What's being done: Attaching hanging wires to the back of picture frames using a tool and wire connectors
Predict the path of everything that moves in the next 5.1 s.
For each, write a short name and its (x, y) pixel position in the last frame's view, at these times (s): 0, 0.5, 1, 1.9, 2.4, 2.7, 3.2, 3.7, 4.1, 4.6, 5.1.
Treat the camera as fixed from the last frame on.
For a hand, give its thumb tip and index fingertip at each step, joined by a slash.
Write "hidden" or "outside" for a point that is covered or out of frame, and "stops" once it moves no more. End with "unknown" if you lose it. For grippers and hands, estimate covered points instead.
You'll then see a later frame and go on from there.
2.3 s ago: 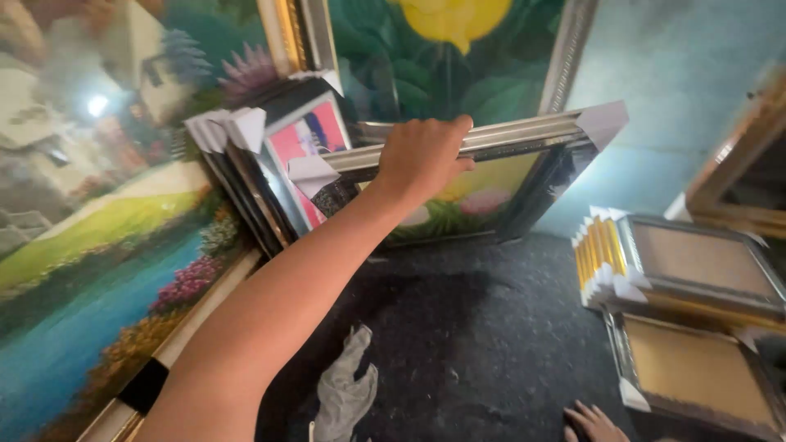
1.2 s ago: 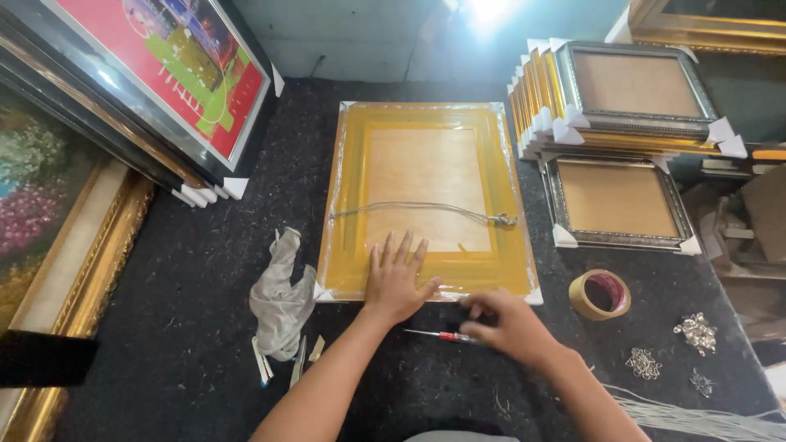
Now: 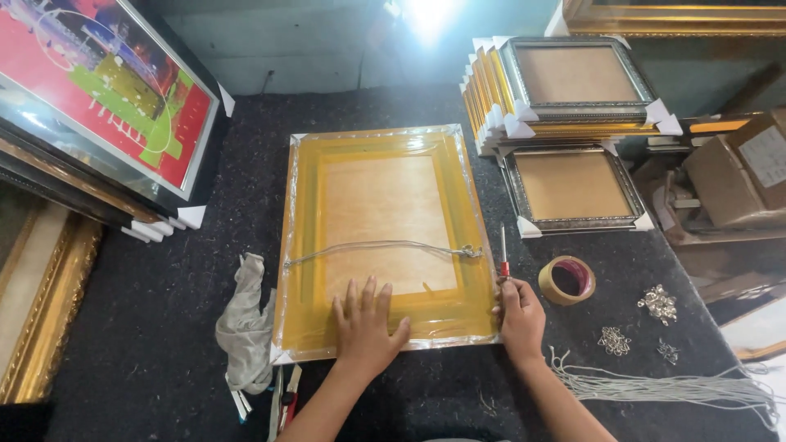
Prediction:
grey hanging cord: (383, 243) (396, 269) (395, 262) (407, 241) (406, 244) stops
red and clear screwdriver: (505, 268) (515, 268) (516, 289) (515, 273) stops
left hand: (408, 320)/(389, 287) (468, 277)/(455, 261) (455, 256)/(455, 254) stops
right hand: (510, 284)/(498, 287) (518, 284)/(504, 287) (509, 312)/(523, 291) (479, 251)/(478, 248) (485, 252)/(484, 251) (480, 256)/(479, 240) (484, 257)/(484, 250) (505, 248)/(507, 248) (479, 260)/(488, 247) (485, 253)/(485, 250) (488, 254)/(481, 248)

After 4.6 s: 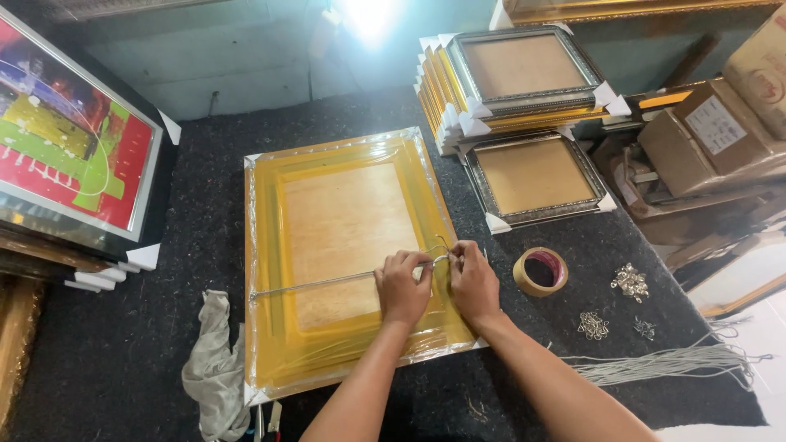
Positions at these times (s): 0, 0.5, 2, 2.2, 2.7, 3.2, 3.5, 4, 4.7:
grey hanging cord: (361, 274) (360, 274) (359, 277) (350, 281) (336, 286) (321, 288) (361, 284) (374, 280) (332, 303)
left hand: (432, 267)/(432, 264) (430, 263)/(430, 262) (394, 254)/(396, 252) (391, 250)/(393, 247) (415, 294)/(412, 258) (261, 322)/(240, 301) (255, 323)/(237, 300) (251, 320)/(233, 298) (268, 323)/(233, 302)
right hand: (454, 258)/(454, 254) (458, 257)/(451, 252) (458, 264)/(463, 240) (434, 271)/(430, 260) (461, 256)/(453, 244) (325, 306)/(319, 299) (265, 291)/(249, 283) (259, 277)/(258, 270) (317, 273)/(321, 252)

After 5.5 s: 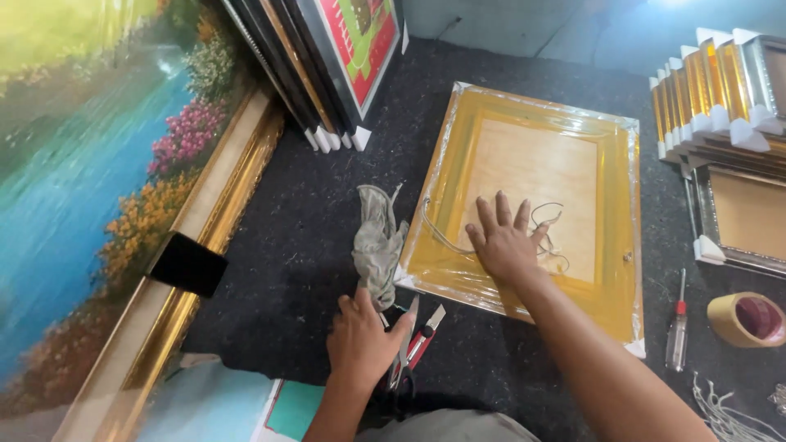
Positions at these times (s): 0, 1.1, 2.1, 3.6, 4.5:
grey rag: (377, 246) (377, 246) (380, 230) (263, 227) (263, 227)
bunch of red cutter and scissors: (411, 346) (387, 318) (288, 278) stops
left hand: (410, 315)/(363, 291) (386, 317)/(395, 301) (384, 260)/(380, 222) (425, 207)/(421, 202) (426, 201)/(419, 203)
right hand: (469, 221)/(478, 197) (471, 230)/(483, 204) (460, 230)/(470, 207) (464, 235)/(459, 226) (439, 202)/(434, 192)

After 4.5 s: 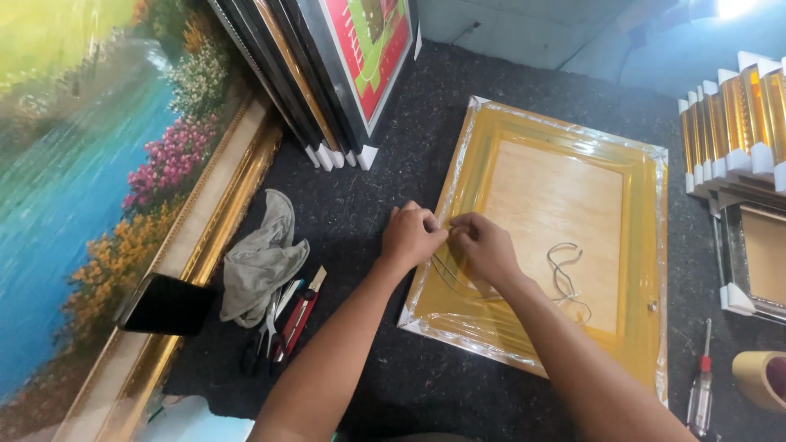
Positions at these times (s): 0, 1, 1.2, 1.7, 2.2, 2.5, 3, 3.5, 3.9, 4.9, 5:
grey hanging cord: (485, 292) (460, 258) (458, 261) (575, 126) (734, 202) outside outside outside outside outside outside
red and clear screwdriver: (705, 366) (705, 366) (705, 366) (705, 366) (705, 366) (705, 366) (705, 366) (705, 366) (705, 366) (744, 380) (725, 375)
left hand: (444, 235)/(435, 236) (447, 175)/(453, 186) (454, 143)/(456, 146) (540, 155)/(515, 76) (585, 191)/(574, 199) (764, 246)/(754, 265) outside (719, 275)/(713, 286) (738, 271)/(694, 256) (683, 352)/(659, 293) (676, 354)/(666, 309)
right hand: (457, 236)/(452, 223) (450, 231)/(443, 214) (445, 203)/(434, 211) (686, 4)/(658, 39) (737, 164)/(709, 157) outside/(727, 233) outside (704, 378)/(694, 381) (737, 395)/(745, 366) outside/(771, 414) outside/(751, 410)

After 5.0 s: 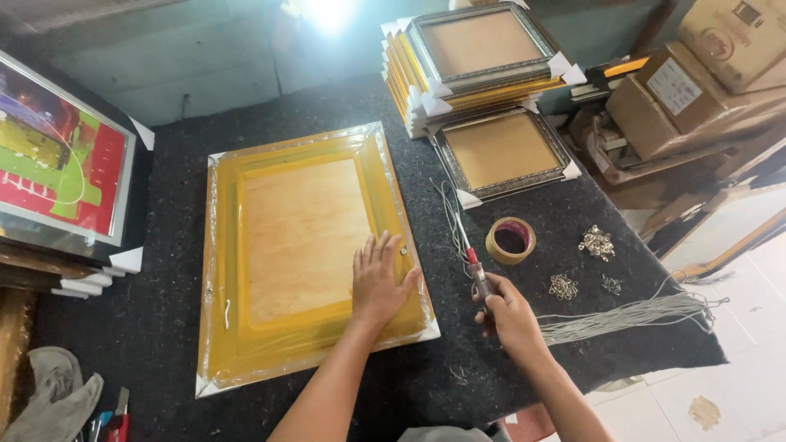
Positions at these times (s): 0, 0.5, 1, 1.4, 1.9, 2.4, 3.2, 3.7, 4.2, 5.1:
red and clear screwdriver: (472, 258) (455, 266) (442, 269) (439, 267) (417, 237) (415, 233) (420, 228) stops
left hand: (419, 268)/(402, 239) (410, 279)/(399, 255) stops
right hand: (491, 301)/(477, 276) (483, 289)/(469, 273) (467, 287)/(456, 273) (460, 285)/(453, 269) (416, 229)/(424, 220) (417, 222)/(410, 221) (415, 209)/(411, 184) (415, 221)/(396, 211) (418, 212)/(411, 188) (408, 202)/(431, 202)

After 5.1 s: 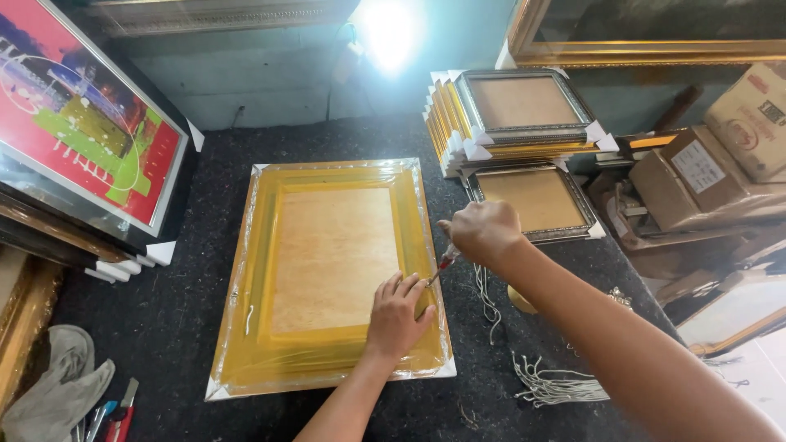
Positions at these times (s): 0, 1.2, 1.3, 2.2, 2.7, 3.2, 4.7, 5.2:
right hand: (445, 236)/(465, 239) (459, 245)/(452, 223) (459, 259)/(449, 228) (452, 240)/(455, 225) (478, 250)/(429, 227) (459, 243)/(458, 228) (429, 248)/(449, 217) (453, 252)/(449, 251)

